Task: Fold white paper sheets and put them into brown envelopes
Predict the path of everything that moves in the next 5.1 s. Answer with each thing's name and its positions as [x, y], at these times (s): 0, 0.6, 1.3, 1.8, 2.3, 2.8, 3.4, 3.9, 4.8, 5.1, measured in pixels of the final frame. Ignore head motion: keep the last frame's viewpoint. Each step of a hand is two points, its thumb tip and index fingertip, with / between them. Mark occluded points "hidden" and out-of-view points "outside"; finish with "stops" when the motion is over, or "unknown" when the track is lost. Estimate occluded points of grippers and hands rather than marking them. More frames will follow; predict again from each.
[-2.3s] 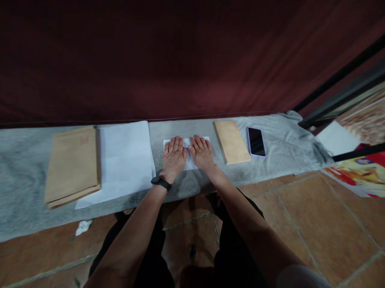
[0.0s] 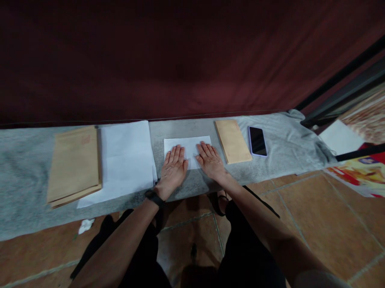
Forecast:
left hand: [186, 161]/[182, 149] [178, 159]/[173, 147] [192, 172]/[195, 157] [189, 167]/[187, 153] [181, 161]/[177, 148] [175, 158]/[170, 146] [191, 158]/[191, 146] [188, 153]/[186, 142] [182, 151]/[177, 140] [179, 151]/[173, 140]
right hand: [197, 157]/[198, 146] [205, 154]/[208, 144] [191, 163]/[190, 151] [196, 160]/[196, 149] [201, 158]/[203, 146] [205, 155]/[208, 144] [191, 153]/[192, 144] [191, 152]/[192, 143] [199, 149]/[202, 139] [201, 149]/[204, 139]

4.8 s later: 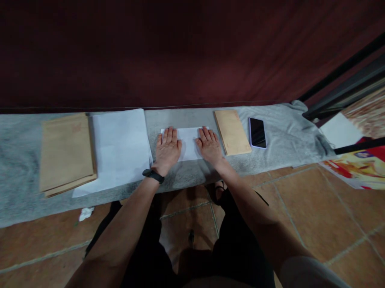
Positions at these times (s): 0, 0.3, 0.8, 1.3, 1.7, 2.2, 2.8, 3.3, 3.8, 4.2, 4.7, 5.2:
folded white paper sheet: [187, 144] [187, 144] [187, 145] [187, 145] [186, 145] [187, 145] [187, 144] [187, 144] [187, 144] [198, 117] [177, 153] [177, 146]
left hand: [179, 142]/[174, 130] [176, 142]/[170, 131] [172, 144]/[166, 133] [173, 146]/[166, 134] [189, 157]/[188, 144] [189, 158]/[189, 145] [184, 153]/[182, 141] [182, 152]/[178, 139] [182, 152]/[178, 139] [173, 138]/[163, 123] [170, 142]/[170, 136] [168, 144]/[159, 129]
right hand: [197, 140]/[200, 130] [199, 140]/[202, 130] [201, 141]/[204, 131] [202, 141]/[206, 131] [191, 148]/[191, 138] [194, 148]/[194, 136] [197, 146]/[198, 135] [203, 143]/[208, 133] [207, 142]/[209, 140] [225, 126]/[221, 123] [184, 176]/[176, 172] [192, 163]/[183, 160]

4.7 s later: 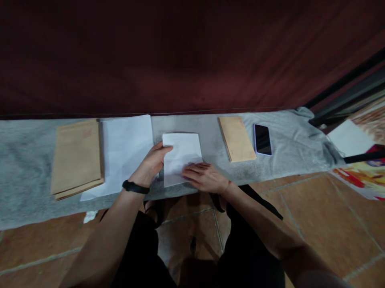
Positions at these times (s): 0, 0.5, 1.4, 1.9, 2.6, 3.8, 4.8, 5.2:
folded white paper sheet: [182, 158] [182, 151] [183, 152] [188, 154] [183, 150] [184, 150] [185, 149] [186, 147]
left hand: [176, 148]/[176, 142] [173, 150]/[165, 134] [176, 150]/[176, 142] [178, 155]/[177, 146] [173, 156]/[169, 143] [173, 153]/[171, 147] [172, 149]/[171, 141] [173, 146]/[174, 140]
right hand: [189, 182]/[181, 177] [196, 169]/[188, 166] [199, 151]/[197, 145] [202, 153]/[200, 149] [201, 167]/[192, 162] [200, 154]/[202, 157] [201, 147]/[204, 149] [204, 145]/[205, 144]

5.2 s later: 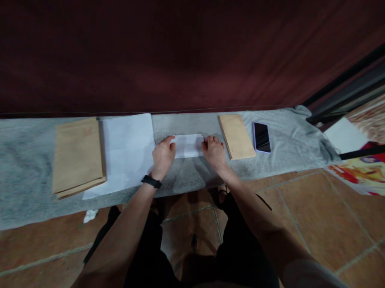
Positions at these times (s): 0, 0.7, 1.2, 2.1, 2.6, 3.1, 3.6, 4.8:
left hand: [173, 145]/[174, 138] [173, 144]/[174, 138] [174, 143]/[175, 138] [192, 152]/[188, 141] [188, 151]/[184, 139] [184, 150]/[177, 138] [179, 150]/[171, 138] [192, 151]/[185, 138]
right hand: [204, 143]/[205, 142] [185, 157]/[184, 145] [186, 154]/[187, 143] [191, 153]/[190, 141] [195, 149]/[197, 138] [201, 147]/[202, 136] [204, 146]/[208, 135] [190, 154]/[186, 142]

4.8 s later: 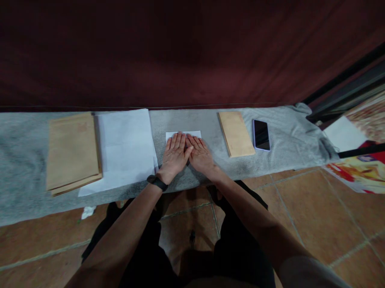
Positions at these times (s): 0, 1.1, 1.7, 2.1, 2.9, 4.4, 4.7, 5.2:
left hand: [191, 148]/[184, 135] [183, 145]/[179, 134] [176, 144]/[170, 133] [175, 144]/[166, 132] [184, 152]/[184, 138] [179, 147]/[175, 135] [178, 146]/[172, 135] [176, 146]/[169, 134]
right hand: [189, 151]/[185, 139] [187, 148]/[188, 137] [197, 144]/[199, 133] [202, 140]/[206, 130] [186, 151]/[186, 140] [199, 145]/[199, 135] [201, 145]/[201, 134] [203, 144]/[204, 134]

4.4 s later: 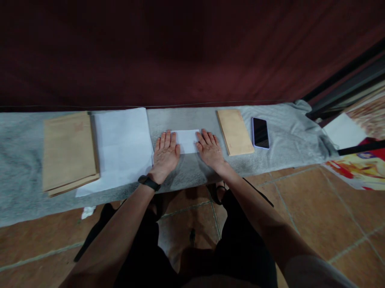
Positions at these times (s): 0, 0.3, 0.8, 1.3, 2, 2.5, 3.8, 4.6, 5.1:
left hand: [178, 146]/[173, 134] [176, 145]/[171, 134] [174, 145]/[167, 133] [180, 145]/[175, 132] [184, 150]/[183, 137] [182, 147]/[180, 134] [177, 143]/[171, 132] stops

